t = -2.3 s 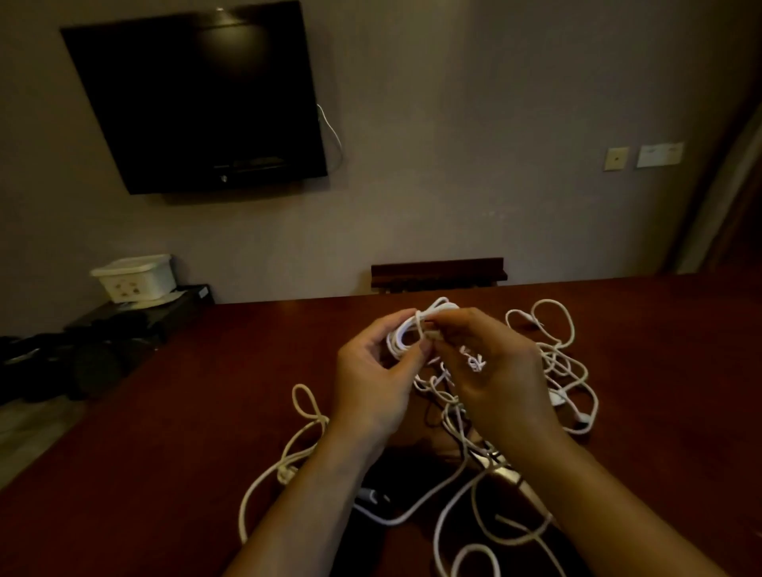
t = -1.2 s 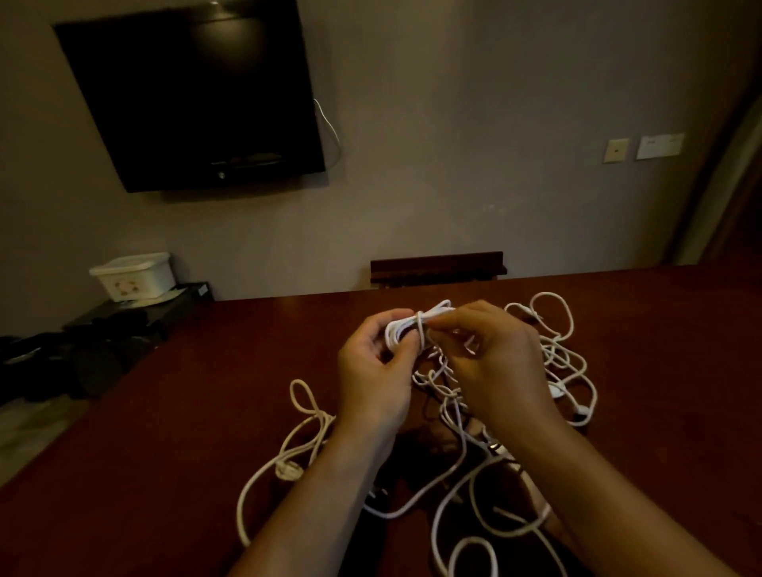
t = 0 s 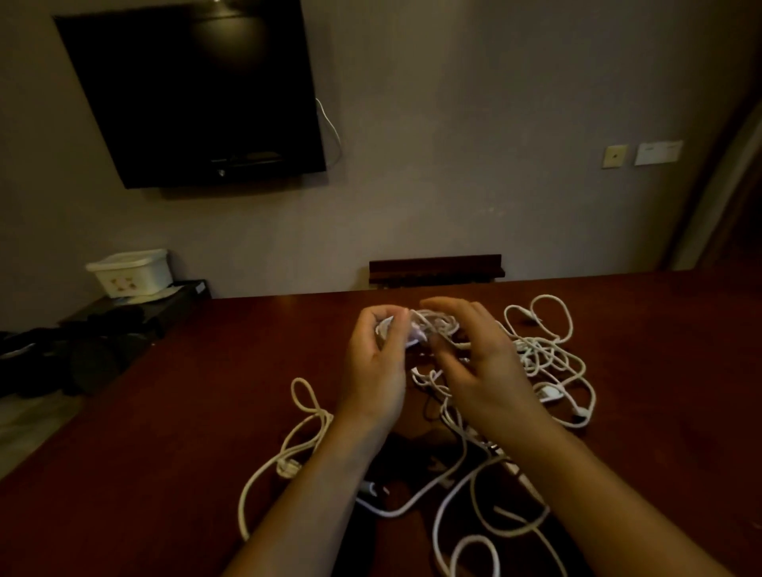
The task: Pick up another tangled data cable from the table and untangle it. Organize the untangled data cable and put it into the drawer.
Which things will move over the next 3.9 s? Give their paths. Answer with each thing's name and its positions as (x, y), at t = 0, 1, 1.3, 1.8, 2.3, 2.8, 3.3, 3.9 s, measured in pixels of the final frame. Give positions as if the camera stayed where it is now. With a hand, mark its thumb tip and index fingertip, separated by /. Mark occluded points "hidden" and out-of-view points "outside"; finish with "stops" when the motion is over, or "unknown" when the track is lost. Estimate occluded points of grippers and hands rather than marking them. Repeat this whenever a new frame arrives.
white data cable: (417, 325) (413, 327) (410, 322) (404, 343) (421, 326) (415, 331) (441, 389) hidden
left hand: (400, 315)/(409, 314) (414, 316)/(411, 304) (409, 321)/(406, 304) (390, 355)/(404, 330) (398, 318)/(415, 316) (421, 324)/(414, 298) (450, 370)/(425, 356) outside
right hand: (433, 341)/(422, 303) (437, 329)/(451, 285) (448, 322)/(460, 295) (442, 324)/(434, 314) (453, 328)/(441, 289) (439, 331)/(430, 314) (447, 395)/(441, 349) outside

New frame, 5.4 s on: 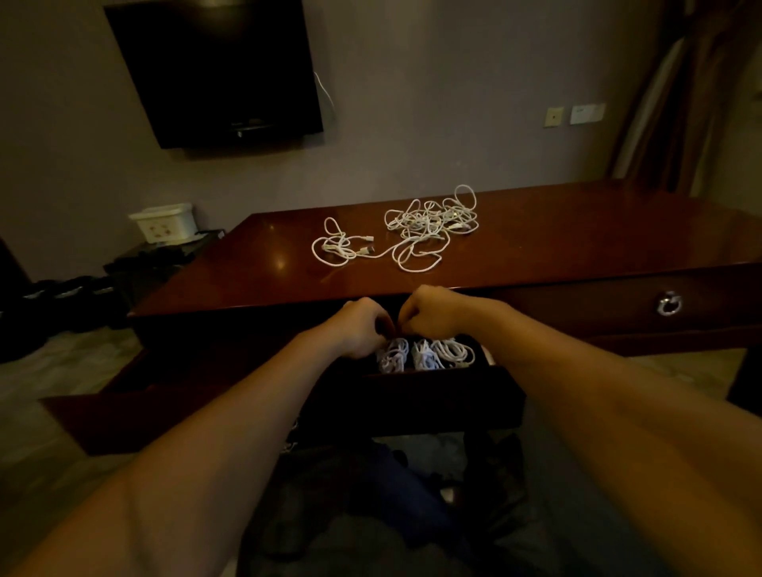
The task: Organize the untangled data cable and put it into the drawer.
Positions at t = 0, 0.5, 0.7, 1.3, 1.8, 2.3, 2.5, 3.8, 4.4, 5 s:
white data cable: (408, 226) (408, 226) (408, 226) (408, 226) (400, 227) (388, 196) (382, 200) (395, 187) (389, 185) (385, 192)
left hand: (382, 339)/(391, 336) (365, 249)/(367, 238) (373, 249)/(373, 239) (405, 234)/(402, 207) (390, 224)/(393, 221) (375, 175)/(381, 189) (365, 173)/(377, 190) (389, 189)/(399, 185) (379, 187)/(389, 208) (362, 183)/(372, 187)
right hand: (411, 326)/(403, 336) (403, 259)/(401, 226) (409, 258)/(406, 229) (419, 237)/(414, 212) (415, 226)/(409, 217) (398, 191)/(397, 191) (390, 199)/(389, 203) (399, 188)/(394, 183) (391, 193)/(393, 170) (404, 187)/(405, 185)

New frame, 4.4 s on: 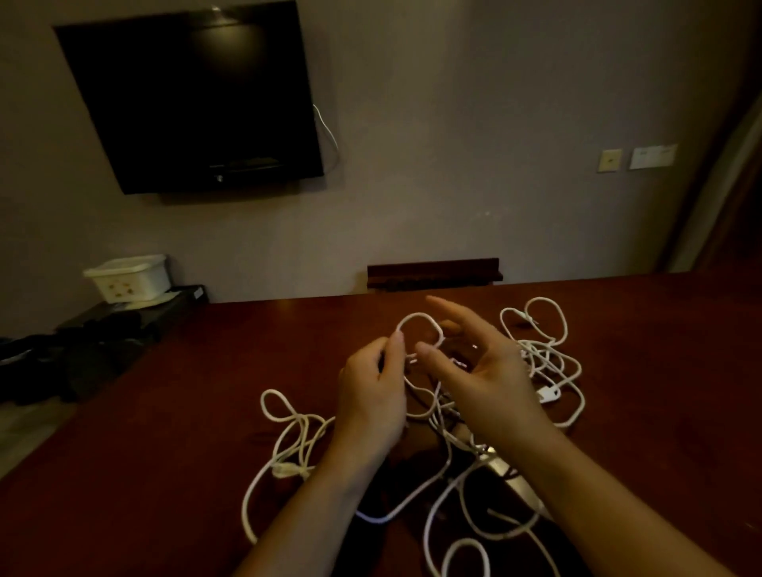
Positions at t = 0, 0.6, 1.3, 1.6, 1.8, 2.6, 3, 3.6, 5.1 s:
white data cable: (417, 319) (409, 339) (427, 325) (399, 330) (384, 330) (390, 337) (348, 353) (393, 348) (425, 356)
left hand: (398, 326)/(416, 367) (363, 320)/(382, 327) (411, 323)/(450, 348) (387, 333)/(417, 343) (370, 329)/(396, 342) (400, 323)/(421, 352) (342, 336)/(373, 333) (391, 322)/(413, 341) (447, 365)/(434, 364)
right hand: (423, 348)/(428, 298) (448, 332)/(452, 329) (423, 359)/(419, 345) (425, 362)/(411, 339) (432, 342)/(430, 304) (398, 378)/(401, 358) (396, 385)/(394, 359) (427, 339)/(427, 379) (461, 320)/(444, 320)

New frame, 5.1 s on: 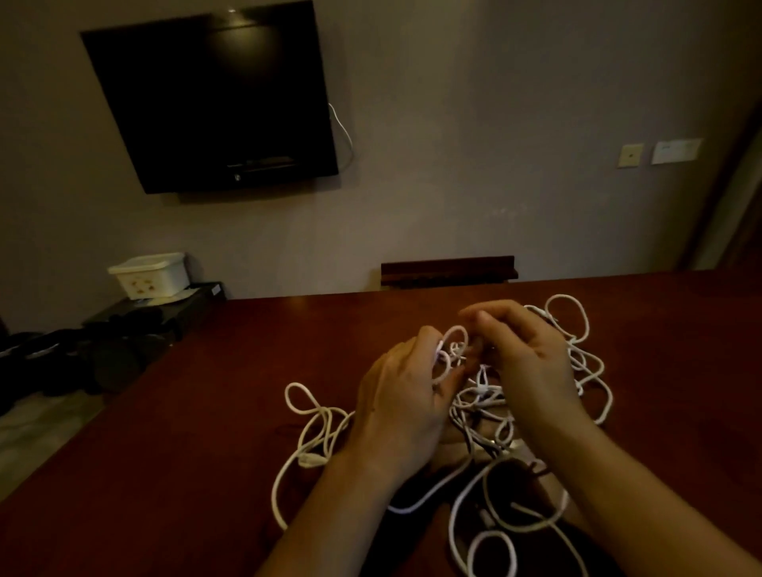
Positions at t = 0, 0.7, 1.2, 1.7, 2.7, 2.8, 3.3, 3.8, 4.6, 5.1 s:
white data cable: (449, 351) (374, 352) (379, 334) (404, 347) (365, 342) (362, 339) (366, 328) (402, 339) (339, 332) (395, 344)
left hand: (470, 361)/(457, 359) (371, 291)/(380, 319) (387, 315)/(398, 339) (428, 311)/(419, 353) (355, 313)/(378, 325) (353, 311)/(377, 323) (374, 321)/(391, 315) (423, 313)/(428, 343) (347, 306)/(365, 327) (417, 326)/(415, 357)
right hand: (484, 316)/(467, 316) (414, 377)/(415, 391) (429, 374)/(417, 368) (434, 354)/(435, 366) (429, 377)/(427, 367) (426, 379)/(420, 371) (450, 357)/(441, 354) (437, 359)/(426, 345) (422, 377)/(416, 367) (446, 349)/(437, 337)

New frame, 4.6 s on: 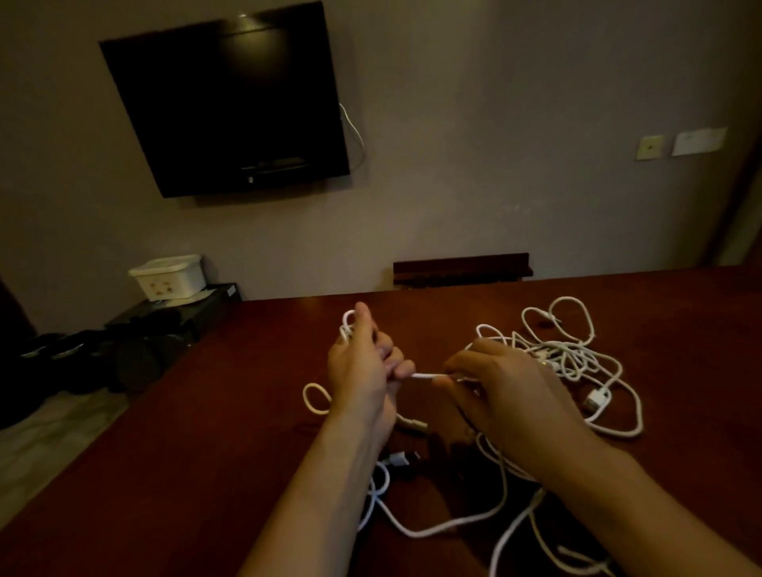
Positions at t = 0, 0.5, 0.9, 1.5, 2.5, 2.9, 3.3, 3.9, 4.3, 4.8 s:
white data cable: (355, 333) (411, 345) (433, 356) (417, 351) (417, 343) (385, 346) (350, 335) (426, 375) (423, 346) (436, 374)
left hand: (362, 307)/(381, 328) (433, 326)/(431, 358) (466, 339)/(463, 376) (384, 295)/(424, 368) (425, 312)/(454, 348) (384, 312)/(416, 343) (366, 303)/(382, 336) (442, 311)/(453, 356) (445, 321)/(448, 355) (458, 323)/(462, 365)
right hand: (439, 378)/(432, 368) (462, 349)/(454, 337) (454, 368)/(446, 335) (468, 336)/(457, 345) (453, 345)/(446, 333) (422, 397)/(416, 404) (421, 397)/(422, 401) (433, 382)/(450, 353) (452, 355)/(456, 326) (462, 350)/(456, 348)

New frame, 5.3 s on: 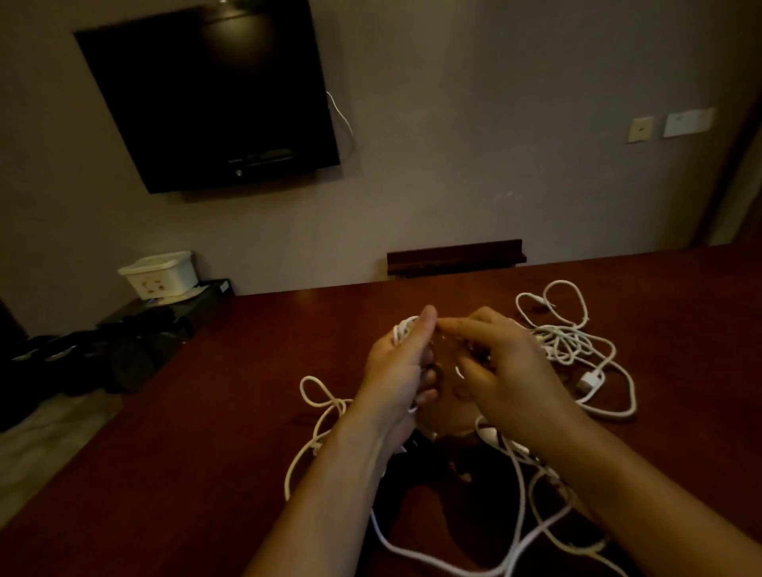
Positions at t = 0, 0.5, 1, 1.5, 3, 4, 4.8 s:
white data cable: (408, 335) (378, 342) (342, 330) (411, 330) (373, 340) (403, 326) (392, 329)
left hand: (433, 309)/(435, 340) (369, 291)/(399, 340) (357, 288)/(372, 329) (430, 307)/(423, 350) (359, 298)/(392, 323) (420, 300)/(416, 339) (421, 294)/(420, 344)
right hand: (450, 348)/(427, 322) (411, 393)/(406, 368) (400, 398)/(403, 396) (441, 347)/(430, 357) (420, 370)/(425, 356) (435, 345)/(425, 344) (445, 335)/(438, 332)

